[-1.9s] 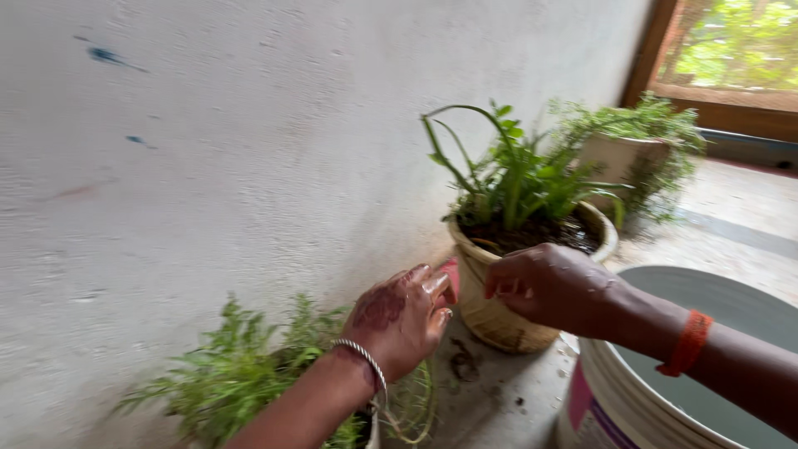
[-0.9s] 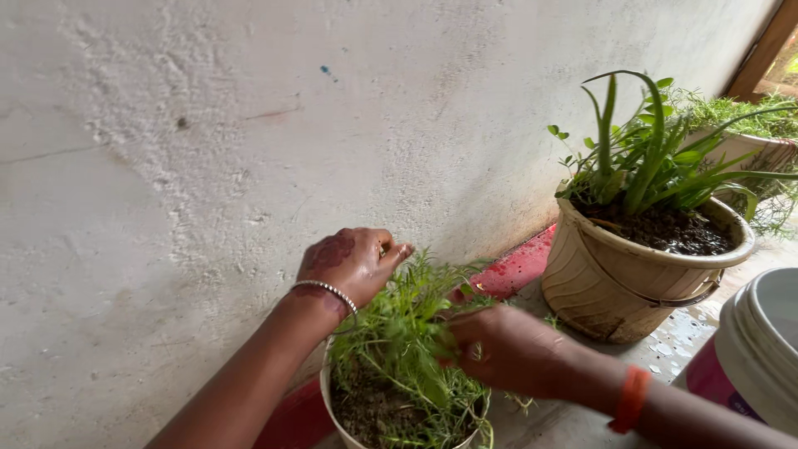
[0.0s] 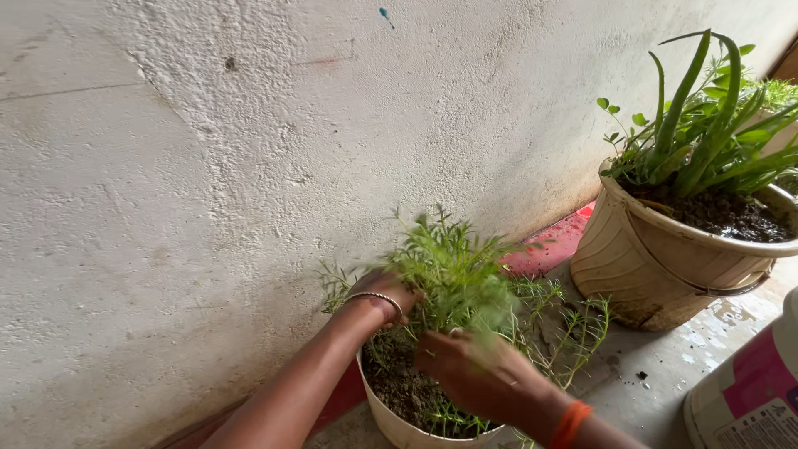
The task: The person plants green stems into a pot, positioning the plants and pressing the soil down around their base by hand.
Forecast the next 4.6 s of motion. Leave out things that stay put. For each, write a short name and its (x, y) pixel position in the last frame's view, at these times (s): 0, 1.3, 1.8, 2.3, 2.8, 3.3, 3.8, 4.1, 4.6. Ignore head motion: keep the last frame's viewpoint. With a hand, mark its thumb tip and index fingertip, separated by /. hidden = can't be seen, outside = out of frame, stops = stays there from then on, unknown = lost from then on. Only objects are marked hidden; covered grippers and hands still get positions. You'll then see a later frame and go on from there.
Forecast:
feathery-leaved green plant: (455, 274) (466, 274) (466, 283) (470, 286) (468, 281) (463, 283) (468, 276) stops
left hand: (425, 293)/(411, 269) (406, 369)/(406, 365) (409, 323)/(426, 314) (431, 312)/(441, 305) (434, 329)/(440, 319) (403, 345)/(402, 331) (426, 373)/(412, 346) (412, 341)/(415, 358) (429, 380)/(414, 351)
right hand: (443, 374)/(424, 367) (452, 347)/(441, 343) (430, 403)/(409, 401) (433, 410)/(403, 354) (425, 395)/(413, 372) (464, 379)/(439, 358) (470, 366)/(428, 330) (475, 369)/(428, 332) (480, 361)/(431, 331)

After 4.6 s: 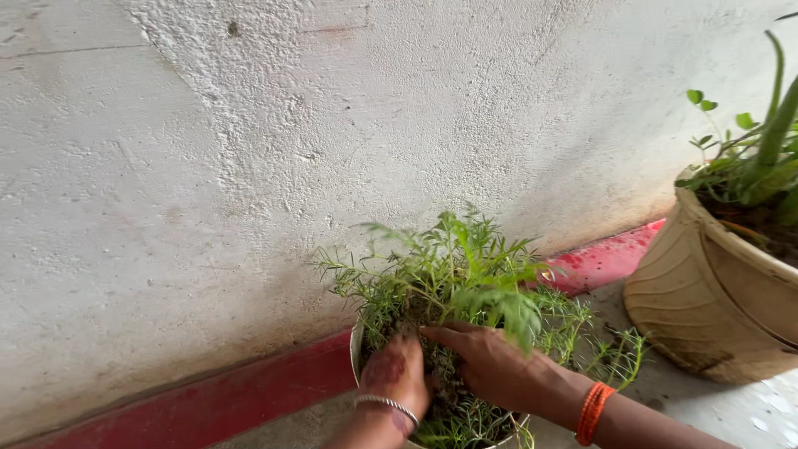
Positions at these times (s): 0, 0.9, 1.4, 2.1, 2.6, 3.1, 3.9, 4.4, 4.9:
bunch of thin needle-leaved stems: (464, 427) (464, 427) (464, 427) (464, 427) (464, 427) (464, 427) (497, 427) (507, 421) (456, 427)
left hand: (420, 375)/(412, 342) (391, 345)/(398, 329) (392, 342)/(404, 322) (405, 315)/(414, 314) (426, 348)/(418, 345) (387, 350)/(388, 345) (410, 405)/(399, 403) (419, 410)/(405, 410) (420, 392)/(409, 399)
right hand: (469, 367)/(423, 326) (477, 363)/(432, 325) (461, 354)/(418, 318) (456, 356)/(416, 322) (500, 361)/(471, 349) (466, 364)/(440, 358) (504, 419)/(476, 435) (524, 413)/(492, 432) (481, 378)/(455, 358)

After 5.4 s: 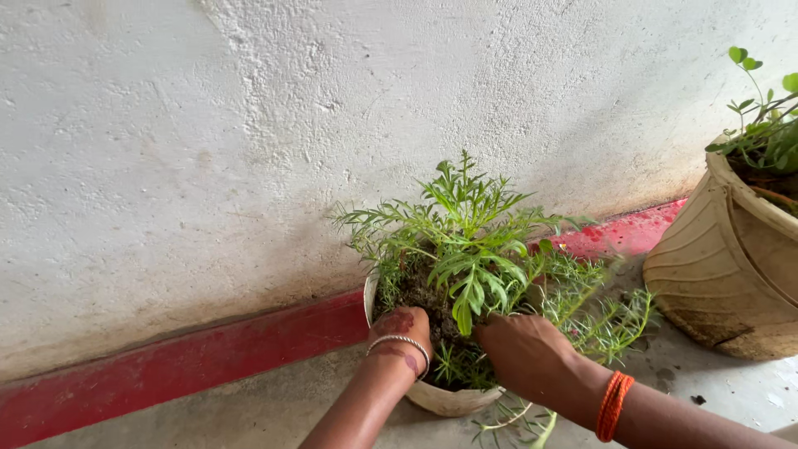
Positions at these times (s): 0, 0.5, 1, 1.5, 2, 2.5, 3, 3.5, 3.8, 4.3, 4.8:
feathery-leaved green plant: (470, 237) (470, 237) (448, 246) (469, 249) (468, 245) (460, 247) stops
left hand: (417, 340)/(410, 332) (435, 325)/(435, 310) (436, 319)/(437, 318) (409, 320)/(406, 317) (426, 315)/(430, 305) (417, 301)/(417, 306) (394, 294)/(400, 291) (393, 295)/(401, 287) (402, 333)/(407, 324) (415, 377)/(406, 361) (431, 382)/(427, 361)
right hand: (505, 352)/(493, 347) (502, 355)/(477, 335) (475, 319)/(476, 323) (482, 324)/(474, 313) (468, 321)/(464, 309) (457, 337)/(455, 325) (406, 361)/(390, 341) (414, 364)/(400, 348) (436, 349)/(420, 338) (441, 357)/(445, 332) (442, 306)/(445, 293)

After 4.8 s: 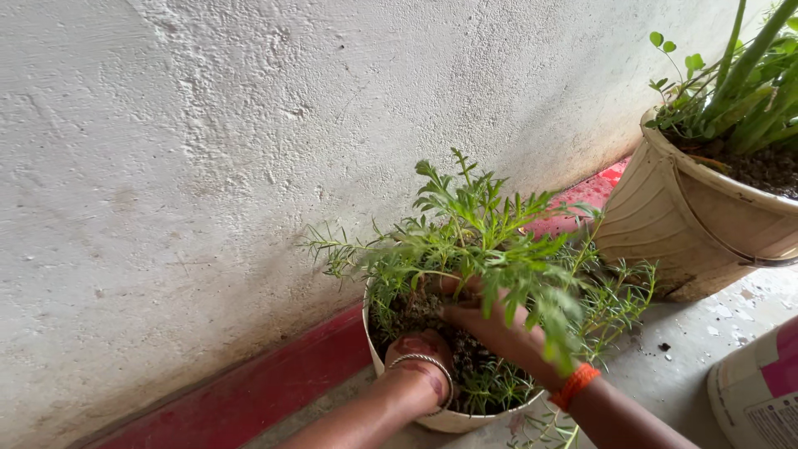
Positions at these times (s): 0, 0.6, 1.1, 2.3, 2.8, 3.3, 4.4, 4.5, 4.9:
bunch of thin needle-leaved stems: (495, 387) (495, 387) (495, 387) (495, 387) (513, 394) (490, 389) (516, 354) (522, 344) (515, 320)
left hand: (438, 392)/(425, 370) (423, 296)/(417, 285) (418, 312)/(433, 293) (414, 297)/(409, 298) (412, 371)/(403, 369) (431, 390)/(409, 387) (463, 362)/(451, 347) (472, 359)/(466, 342) (537, 372)/(479, 306)
right hand: (445, 312)/(442, 297) (458, 312)/(452, 299) (466, 311)/(464, 296) (472, 324)/(470, 303) (509, 379)/(481, 384) (517, 351)/(508, 344) (521, 295)/(510, 287) (540, 288)/(516, 276) (609, 319)/(571, 316)

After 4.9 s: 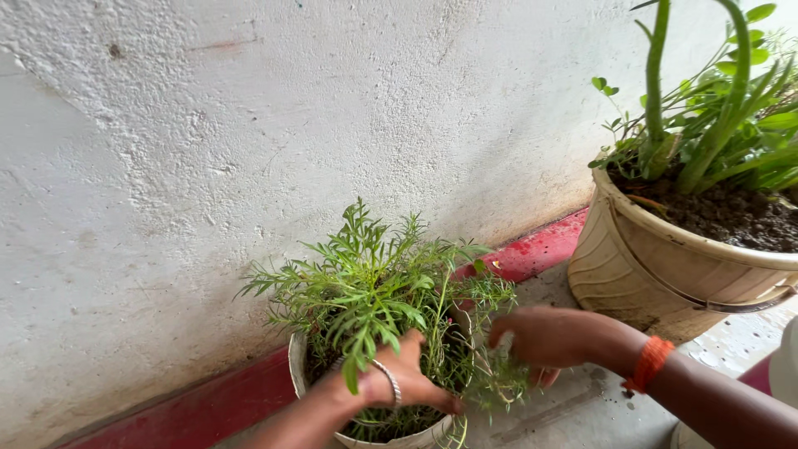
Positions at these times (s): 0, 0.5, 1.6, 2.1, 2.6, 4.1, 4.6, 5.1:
bunch of thin needle-leaved stems: (439, 349) (407, 373) (381, 348) (377, 344) (373, 352) (373, 359) stops
left hand: (446, 403)/(414, 334) (391, 361)/(384, 337) (403, 359)/(363, 325) (401, 348)/(363, 313) (393, 355)/(359, 312) (392, 357)/(368, 327) (392, 361)/(360, 314) (390, 365)/(366, 321)
right hand: (518, 356)/(489, 349) (448, 332)/(440, 334) (455, 396)/(423, 367) (465, 379)/(443, 360) (517, 326)/(476, 355) (422, 368)/(423, 363) (422, 383)/(428, 374) (419, 389)/(431, 385)

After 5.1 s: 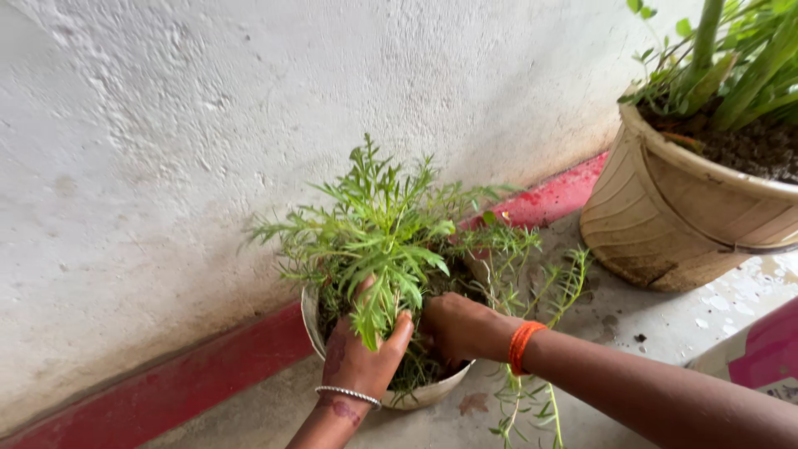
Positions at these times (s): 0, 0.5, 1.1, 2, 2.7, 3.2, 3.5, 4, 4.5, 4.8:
bunch of thin needle-leaved stems: (384, 318) (378, 323) (370, 331) (375, 316) (388, 344) (392, 341) (403, 343) (401, 346) (413, 347) (417, 334)
left hand: (403, 320)/(377, 275) (393, 333)/(392, 308) (394, 336)/(395, 318) (401, 313)/(375, 269) (416, 369)/(390, 281) (369, 360)/(380, 277) (374, 317)/(398, 280) (370, 320)/(377, 299) (391, 357)/(407, 318) (394, 354)/(408, 325)
right hand: (432, 345)/(444, 340) (432, 287)/(427, 277) (428, 313)/(412, 295) (438, 347)/(433, 338) (437, 347)/(433, 338) (439, 346)/(439, 341) (450, 332)/(447, 325) (452, 330)/(450, 316) (437, 352)/(425, 334) (427, 336)/(416, 323)

